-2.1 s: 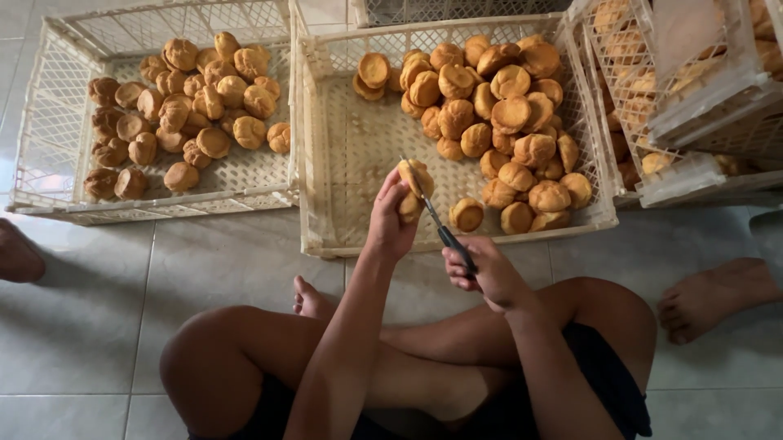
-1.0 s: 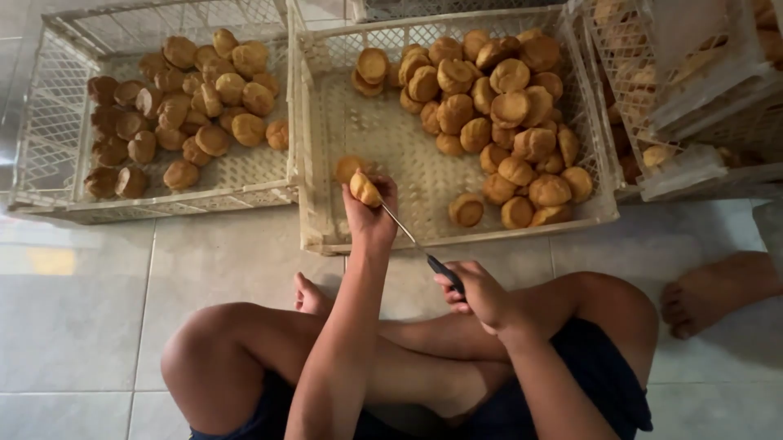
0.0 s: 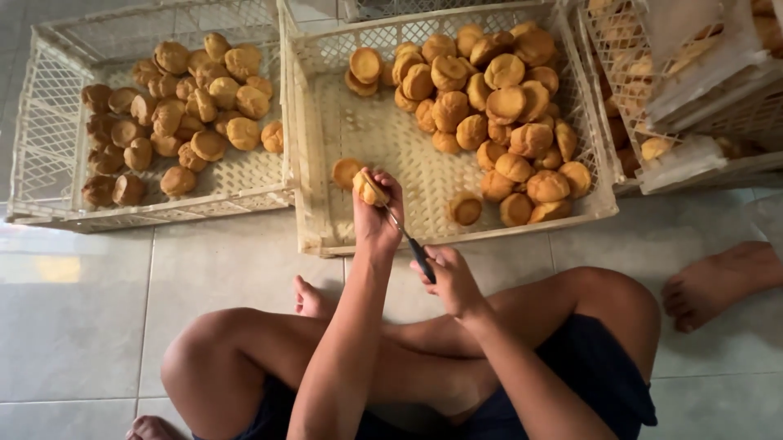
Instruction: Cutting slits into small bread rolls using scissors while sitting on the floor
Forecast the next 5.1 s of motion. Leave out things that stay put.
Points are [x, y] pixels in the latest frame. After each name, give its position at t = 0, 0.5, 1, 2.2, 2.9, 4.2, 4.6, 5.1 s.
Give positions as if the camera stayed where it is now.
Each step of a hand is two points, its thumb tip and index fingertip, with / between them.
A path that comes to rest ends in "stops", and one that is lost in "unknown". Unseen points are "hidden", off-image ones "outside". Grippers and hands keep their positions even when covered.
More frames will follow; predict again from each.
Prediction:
black-handled scissors: [409, 240] [405, 226] [448, 243] [549, 182] [525, 188] [438, 195] [473, 206] [450, 260]
small golden bread roll: [369, 187] [377, 183] [336, 133] hidden hidden hidden hidden hidden
pair of golden bread rolls: hidden hidden hidden hidden [426, 179] [414, 197] [414, 193] [389, 183]
left hand: [360, 175]/[366, 168] [365, 173]/[379, 166] [353, 142]/[341, 140] [524, 199]/[487, 178] [436, 161]/[432, 157] [406, 176]/[428, 165] [403, 168]/[421, 159] [375, 167]/[387, 158]
right hand: [414, 259]/[421, 272] [406, 251]/[415, 262] [446, 248]/[447, 261] [535, 202]/[528, 216] [500, 205]/[501, 209] [416, 215]/[437, 210] [448, 233]/[456, 237] [464, 285]/[473, 292]

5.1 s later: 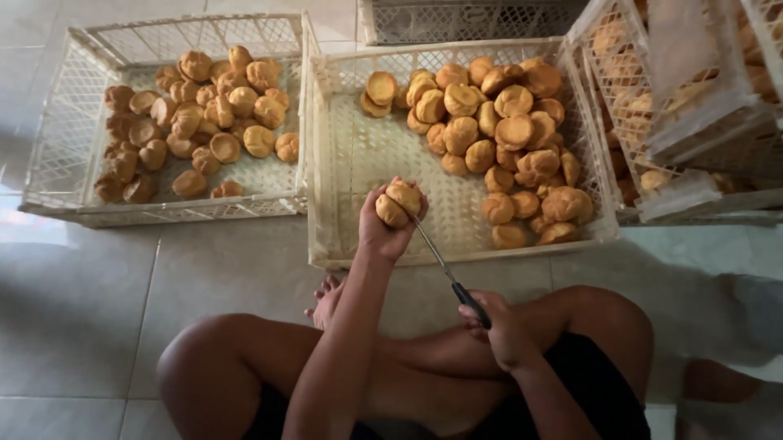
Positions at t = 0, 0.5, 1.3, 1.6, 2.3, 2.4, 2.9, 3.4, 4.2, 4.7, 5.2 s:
black-handled scissors: [453, 281] [452, 280] [454, 270] [448, 253] [448, 252] [446, 247] [440, 284] [439, 273] [430, 265] [432, 259] [432, 255]
pair of golden bread rolls: [398, 203] [394, 203] [408, 211] [415, 211] [416, 212] [419, 214] [382, 199] [391, 201] [389, 198] [404, 204] [411, 202]
left hand: [385, 187]/[396, 179] [380, 187]/[389, 179] [398, 190]/[409, 185] [403, 189]/[418, 191] [405, 187]/[422, 189] [408, 190]/[424, 193] [369, 179]/[384, 177] [378, 184]/[396, 181] [379, 185]/[396, 177] [392, 186]/[412, 180] [398, 185]/[418, 178]
right hand: [465, 307]/[474, 314] [463, 304]/[478, 311] [457, 289]/[471, 304] [459, 275]/[467, 287] [457, 272]/[461, 283] [452, 271]/[458, 282] [450, 297]/[458, 315] [444, 286]/[464, 304] [434, 286]/[450, 301] [437, 286]/[448, 295] [437, 283]/[442, 293]

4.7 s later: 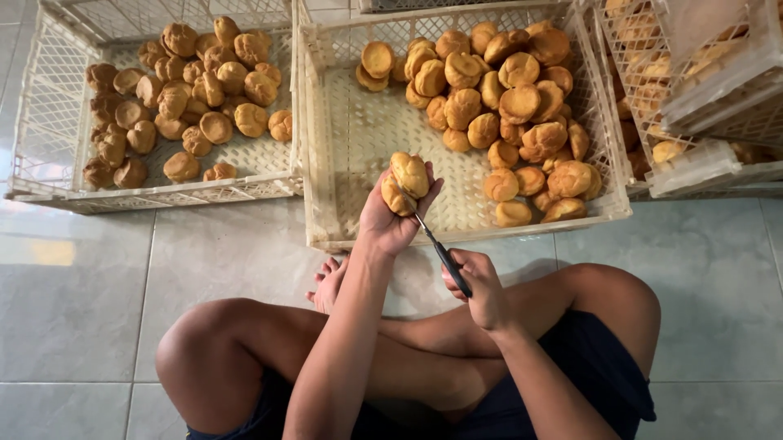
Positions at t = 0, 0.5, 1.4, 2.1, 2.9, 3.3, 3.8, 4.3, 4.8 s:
black-handled scissors: [434, 242] [434, 238] [494, 208] [506, 201] [502, 208] [507, 201] [539, 192] [485, 173] [505, 164]
pair of golden bread rolls: hidden hidden hidden [414, 88] [378, 204] [383, 182] [409, 226] [436, 189] [444, 185]
left hand: [392, 165]/[413, 158] [398, 163]/[419, 155] [369, 99]/[373, 79] [436, 80]/[392, 65] [379, 215]/[394, 174] [403, 196]/[384, 168] [417, 243]/[412, 215] [454, 202]/[449, 170] [433, 168]/[448, 152]
right hand: [440, 271]/[451, 279] [439, 267]/[445, 277] [500, 244]/[491, 247] [502, 229]/[494, 236] [498, 236]/[492, 240] [494, 219]/[493, 228] [523, 211]/[519, 222] [460, 193]/[469, 200] [452, 186]/[471, 189]

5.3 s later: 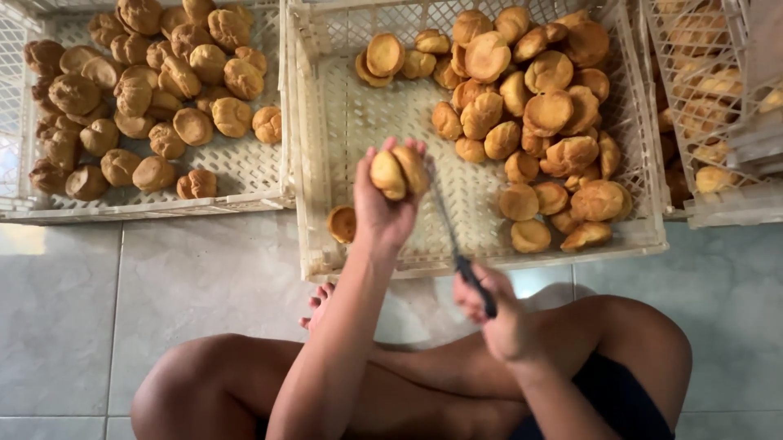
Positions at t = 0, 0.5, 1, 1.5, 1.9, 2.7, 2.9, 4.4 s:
black-handled scissors: [459, 257] [434, 263] [447, 238] [456, 234] [459, 232] [426, 263] [424, 264] [421, 241]
pair of golden bread rolls: [399, 172] [374, 165] [413, 178] [422, 177] [435, 182] [340, 150] [344, 152] [366, 159]
left hand: [371, 145]/[390, 139] [346, 150]/[359, 142] [392, 159]/[400, 150] [410, 158]/[409, 139] [427, 164]/[432, 134] [316, 137]/[336, 117] [320, 140]/[338, 122] [335, 167]/[363, 106]
right hand: [479, 272]/[469, 289] [443, 297]/[447, 302] [451, 270]/[461, 281] [472, 269]/[463, 277] [466, 269]/[463, 278] [435, 291]/[454, 301] [432, 295]/[449, 306] [426, 283]/[429, 291]

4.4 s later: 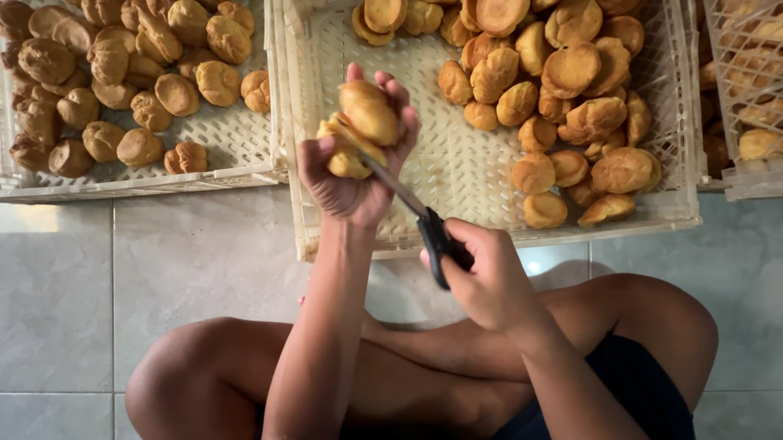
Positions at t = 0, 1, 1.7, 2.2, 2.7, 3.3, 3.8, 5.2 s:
black-handled scissors: [425, 216] [500, 222] [451, 228] [429, 226] [439, 213] [475, 214] [603, 157] [417, 220]
pair of golden bread rolls: [360, 128] [198, 108] [361, 114] [370, 122] [406, 130] [367, 122] hidden hidden
small round bread roll: [336, 199] [336, 199] [336, 199] [336, 199] [336, 199] hidden hidden [399, 143]
left hand: [324, 139]/[352, 66] [166, 102]/[194, 68] [346, 119]/[355, 62] [366, 133]/[378, 78] [386, 134]/[406, 82] [350, 106]/[367, 89] [373, 188]/[360, 160] [372, 114]/[389, 105]
right hand: [431, 262]/[434, 270] [509, 274]/[518, 270] [480, 280]/[481, 282] [477, 274]/[474, 274] [463, 265]/[458, 263] [471, 255]/[467, 261] [590, 199]/[567, 203] [422, 264]/[418, 266]

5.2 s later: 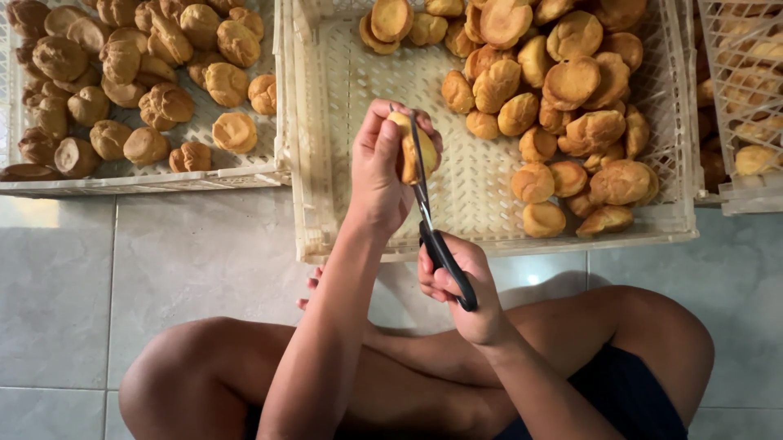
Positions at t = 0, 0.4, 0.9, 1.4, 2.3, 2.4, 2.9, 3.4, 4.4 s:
black-handled scissors: [427, 225] [424, 217] [520, 174] [543, 173] [469, 233] [459, 235] [466, 237] [485, 225] [447, 248]
pair of golden bread rolls: hidden hidden hidden [454, 136] [385, 140] [377, 138] [393, 148] [456, 169] [355, 127]
left hand: [387, 119]/[403, 111] [373, 108]/[414, 93] [300, 115]/[299, 91] [481, 134]/[453, 111] [348, 106]/[379, 94] [336, 107]/[368, 91] [348, 110]/[382, 100] [341, 124]/[372, 109] [328, 110]/[350, 86]
right hand: [432, 269]/[426, 271] [424, 256]/[431, 280] [514, 213]/[499, 224] [521, 201]/[518, 215] [487, 266]/[482, 291] [468, 278]/[476, 290] [476, 278]/[484, 284] [483, 277]/[482, 286] [480, 283]/[473, 296]

